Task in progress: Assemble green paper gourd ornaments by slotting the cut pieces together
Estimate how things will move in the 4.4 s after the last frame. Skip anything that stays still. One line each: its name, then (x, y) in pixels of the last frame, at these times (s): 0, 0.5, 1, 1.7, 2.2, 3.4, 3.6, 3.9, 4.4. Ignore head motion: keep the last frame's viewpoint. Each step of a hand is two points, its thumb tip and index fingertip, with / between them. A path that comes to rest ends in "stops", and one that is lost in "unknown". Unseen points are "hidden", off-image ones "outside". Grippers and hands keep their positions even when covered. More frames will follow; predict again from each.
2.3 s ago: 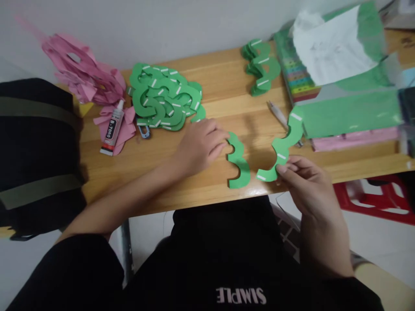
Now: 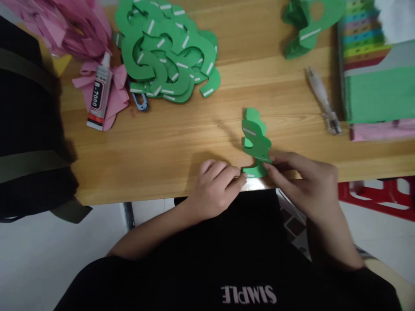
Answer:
green wavy paper gourd piece: (257, 147) (255, 149) (256, 147) (259, 144) (269, 148) (232, 199) (231, 202) (261, 216) (303, 145)
left hand: (244, 178)/(245, 180) (244, 177)/(245, 173) (247, 177)/(245, 170) (244, 178)/(244, 171) (244, 176)/(244, 171) (243, 180)/(248, 172) (242, 179)/(247, 173) (248, 178)/(247, 169) (243, 186)/(249, 181)
right hand: (266, 167)/(265, 163) (266, 165)/(262, 163) (266, 165)/(262, 163) (265, 164)/(265, 162) (269, 168)/(275, 167) (255, 198)/(246, 198) (256, 201)/(247, 200) (268, 191)/(266, 188) (281, 172)/(288, 171)

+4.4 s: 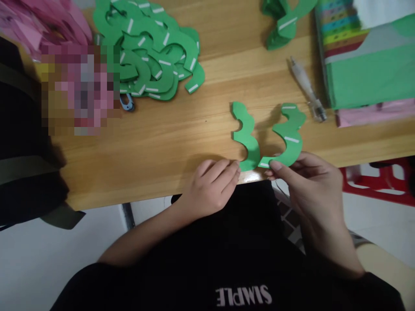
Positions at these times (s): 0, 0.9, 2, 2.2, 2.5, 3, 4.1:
green wavy paper gourd piece: (244, 136) (244, 135) (242, 138) (243, 141) (247, 147) (246, 155) (244, 158)
green wavy paper gourd piece: (289, 134) (283, 131) (280, 140) (287, 144) (317, 193) (291, 162) (258, 173)
left hand: (234, 180)/(240, 174) (236, 168)/(235, 170) (250, 177)/(251, 165) (244, 176)/(246, 178) (248, 189)/(250, 198) (245, 197)/(237, 209) (238, 188)/(229, 198)
right hand: (270, 163)/(276, 160) (260, 165)/(262, 161) (258, 177)/(265, 171) (267, 180)/(275, 173) (289, 189)/(301, 189) (271, 202)/(273, 200) (253, 210)/(262, 198)

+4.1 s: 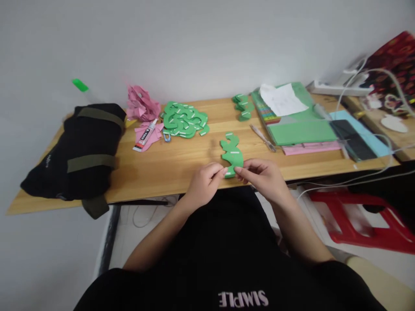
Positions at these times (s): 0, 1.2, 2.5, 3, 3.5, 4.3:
green wavy paper gourd piece: (233, 156) (240, 151) (232, 154) stops
left hand: (226, 169)/(222, 181) (224, 176)/(224, 171) stops
right hand: (232, 172)/(239, 176) (240, 169)/(245, 168) (234, 171)/(237, 171) stops

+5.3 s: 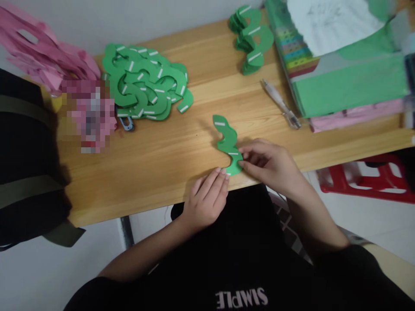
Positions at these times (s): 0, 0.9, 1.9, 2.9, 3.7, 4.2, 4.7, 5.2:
left hand: (225, 190)/(229, 178) (227, 189)/(233, 177) (230, 192)/(233, 179) (231, 187)/(233, 179) (235, 191)/(232, 179) (233, 193)/(232, 179) (234, 187)/(231, 164) (236, 188)/(224, 154)
right hand: (241, 163)/(236, 156) (238, 159)/(237, 155) (230, 162)/(235, 152) (231, 145)/(232, 134) (233, 146)/(233, 144) (230, 144)/(231, 143) (229, 143)/(232, 144) (228, 142)/(231, 141)

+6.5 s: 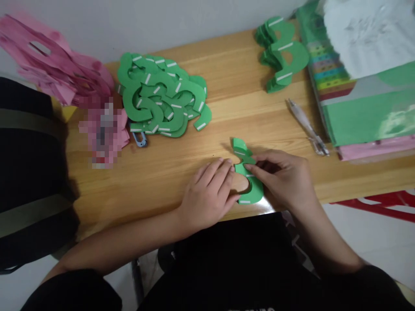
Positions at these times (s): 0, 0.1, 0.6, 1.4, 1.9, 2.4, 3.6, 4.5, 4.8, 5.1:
left hand: (239, 193)/(233, 170) (240, 195)/(234, 170) (243, 198)/(233, 170) (247, 201)/(233, 169) (245, 200)/(234, 169) (244, 200)/(236, 170) (248, 201)/(251, 159) (237, 149)/(235, 145) stops
right hand: (247, 165)/(246, 162) (246, 165)/(247, 163) (243, 166)/(247, 166) (243, 166)/(247, 165) (246, 163)/(249, 148) (255, 183)/(252, 166) (254, 182)/(250, 169) (245, 148)/(241, 141) (243, 151)/(241, 142) (239, 151)/(241, 142)

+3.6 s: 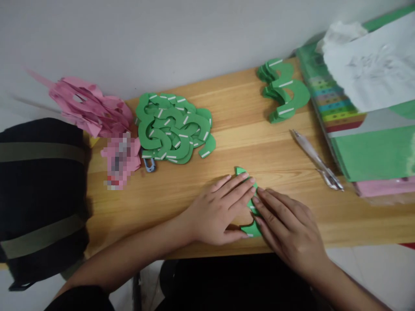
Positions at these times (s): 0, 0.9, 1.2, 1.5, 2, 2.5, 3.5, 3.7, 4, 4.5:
green wavy paper gourd piece: (252, 204) (251, 202) (249, 201) (248, 202) (247, 201) (248, 202) (254, 222) outside hidden hidden
green wavy paper gourd piece: (252, 204) (251, 202) (249, 201) (248, 202) (247, 201) (248, 202) (254, 222) outside hidden hidden
left hand: (252, 236)/(255, 189) (240, 178)/(239, 173) (241, 177)/(238, 173) (241, 179)/(239, 174) (240, 172)/(239, 175) (240, 168)/(238, 173) (248, 199)/(247, 195) unknown
right hand: (259, 215)/(254, 200) (248, 179)/(244, 171) (246, 180)/(245, 172) (242, 180)/(244, 171) (242, 179)/(245, 173) (242, 179)/(244, 172) (256, 207)/(254, 188) unknown

